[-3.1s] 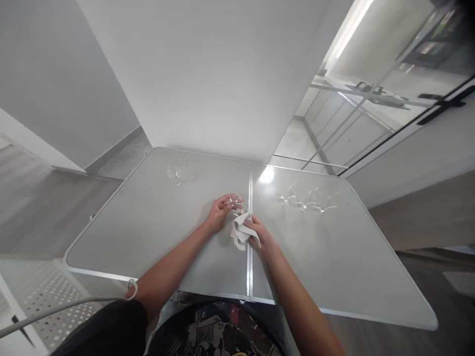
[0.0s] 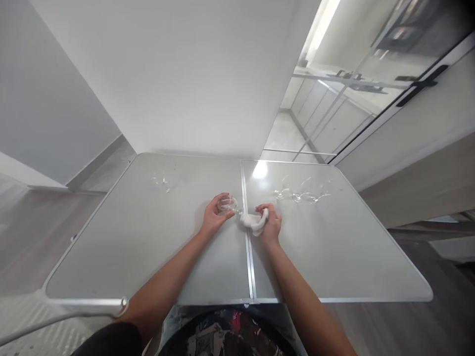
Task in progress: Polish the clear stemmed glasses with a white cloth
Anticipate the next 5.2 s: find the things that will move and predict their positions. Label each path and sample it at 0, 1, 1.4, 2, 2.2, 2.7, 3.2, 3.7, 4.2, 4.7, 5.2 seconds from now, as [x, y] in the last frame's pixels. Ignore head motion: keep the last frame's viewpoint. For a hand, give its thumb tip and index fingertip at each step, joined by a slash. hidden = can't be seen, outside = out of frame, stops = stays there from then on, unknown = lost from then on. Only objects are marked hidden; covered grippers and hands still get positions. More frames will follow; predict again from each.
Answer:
white cloth: [254, 222] [280, 220] [280, 220] [281, 226] [280, 226] [285, 243] [243, 198] [231, 204] [229, 211] [232, 208] [234, 210]
clear stemmed glass: [232, 207] [285, 200] [285, 201] [286, 201] [286, 201] [288, 204] [280, 204] stops
clear stemmed glass: [163, 182] [163, 182] [163, 182] [163, 182] [159, 180] [182, 182] [219, 201] [222, 207] [223, 213] [226, 210] [228, 212]
left hand: [234, 213]/[228, 196] [226, 209]/[228, 207] [203, 202]/[204, 197] [172, 183]/[143, 180] [176, 181]/[151, 177] [193, 183]/[181, 175] [220, 208]/[217, 195] [222, 214]/[221, 200] [228, 223]/[229, 207] [231, 217]/[231, 214] [235, 221]/[232, 206]
right hand: [268, 206]/[259, 211] [287, 205]/[283, 208] [288, 207]/[287, 208] [284, 211]/[290, 213] [287, 213]/[288, 211] [284, 214]/[286, 219] [251, 192]/[255, 197] [238, 208]/[238, 200] [233, 215]/[228, 198] [241, 202]/[234, 194] [243, 203]/[234, 197]

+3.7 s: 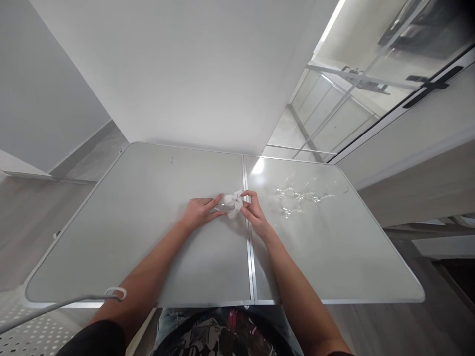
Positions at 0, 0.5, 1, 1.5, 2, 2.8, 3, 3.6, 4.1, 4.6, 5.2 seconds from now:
white cloth: [235, 203] [232, 210] [236, 208] [237, 209] [239, 210] [237, 207] [239, 209] [241, 210] [243, 209] [251, 203] [238, 202]
clear stemmed glass: [223, 205] [225, 212] [229, 209] [231, 211] [230, 216] [231, 210] [232, 212] [232, 216] [232, 215] [232, 214] [218, 196]
left hand: [223, 213]/[223, 197] [231, 223]/[231, 206] [234, 217]/[233, 213] [237, 220]/[234, 204] [233, 210]/[231, 225] [235, 219]/[230, 203] [237, 216]/[233, 222] [230, 207]/[232, 221] [231, 208]/[234, 221] [230, 208]/[236, 222] [227, 203]/[221, 194]
right hand: [242, 208]/[242, 198] [237, 216]/[232, 197] [246, 202]/[237, 192] [248, 202]/[237, 195] [251, 200]/[239, 196] [249, 199]/[239, 196] [252, 197]/[240, 195] [256, 198]/[245, 194] [261, 195]/[252, 193] [269, 192]/[260, 189] [246, 200]/[249, 199]

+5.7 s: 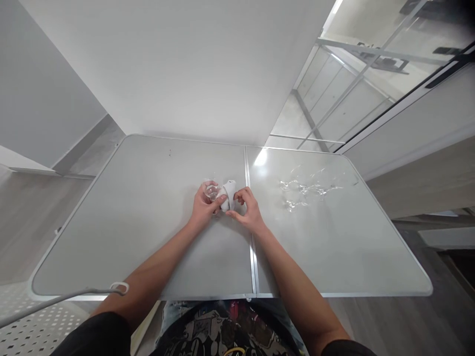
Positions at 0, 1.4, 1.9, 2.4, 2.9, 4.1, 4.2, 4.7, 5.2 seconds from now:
white cloth: [227, 195] [245, 215] [244, 215] [246, 209] hidden [247, 208] [247, 208] [245, 202] [232, 206]
clear stemmed glass: [212, 192] [219, 196] [213, 187] [210, 187] [233, 199] [247, 208] [247, 208] [247, 203] [244, 198]
left hand: [226, 196]/[217, 187] [233, 204]/[223, 191] [224, 196]/[215, 183] [217, 191]/[212, 180] [234, 204]/[231, 189] [241, 218]/[241, 223] [242, 217]/[240, 225] [241, 215]/[238, 217] [237, 207]/[234, 216]
right hand: [227, 209]/[236, 203] [254, 189]/[252, 199] [248, 196]/[248, 203] [254, 195]/[254, 193] unknown

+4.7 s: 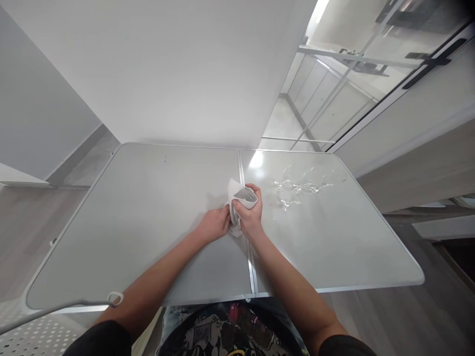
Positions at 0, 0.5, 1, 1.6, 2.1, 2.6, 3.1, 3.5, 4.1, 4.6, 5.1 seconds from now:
white cloth: [239, 203] [227, 207] [227, 226] [224, 220] [224, 223] [224, 211] [221, 219] [225, 216] stops
clear stemmed glass: [242, 204] [238, 200] [227, 195] [220, 204] [220, 202] [217, 199] stops
left hand: [236, 216]/[234, 219] [232, 209]/[230, 218] [217, 196]/[219, 188] [218, 200]/[219, 189] [215, 199]/[219, 188] [211, 197]/[212, 185] [218, 208]/[209, 188] [219, 208]/[210, 188] [221, 210]/[212, 189] stops
right hand: [236, 199]/[247, 187] [229, 201]/[230, 198] [233, 198]/[229, 204] [219, 213]/[219, 205] [222, 210]/[221, 210] [224, 207]/[219, 200] [224, 203]/[223, 201] [227, 202]/[228, 197] [227, 203]/[226, 197] [230, 200]/[230, 196] [229, 200]/[229, 196]

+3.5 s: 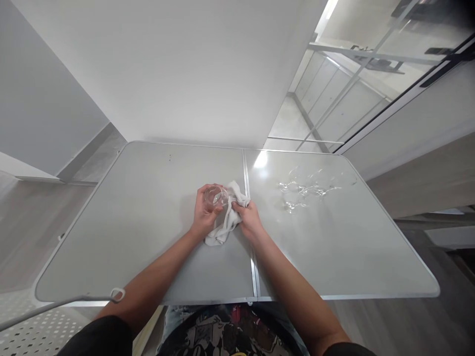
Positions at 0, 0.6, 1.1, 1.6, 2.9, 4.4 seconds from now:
white cloth: [229, 217] [229, 217] [230, 213] [228, 214] [228, 217] [215, 175]
left hand: [222, 209]/[213, 188] [224, 211]/[216, 190] [225, 209]/[215, 187] [226, 210]/[216, 188] [223, 208]/[209, 187] [208, 195]/[215, 184]
right hand: [231, 202]/[231, 198] [230, 204]/[230, 198] [233, 200]/[233, 197] [233, 201]/[232, 197] [233, 206]/[233, 200] [223, 210]/[225, 209]

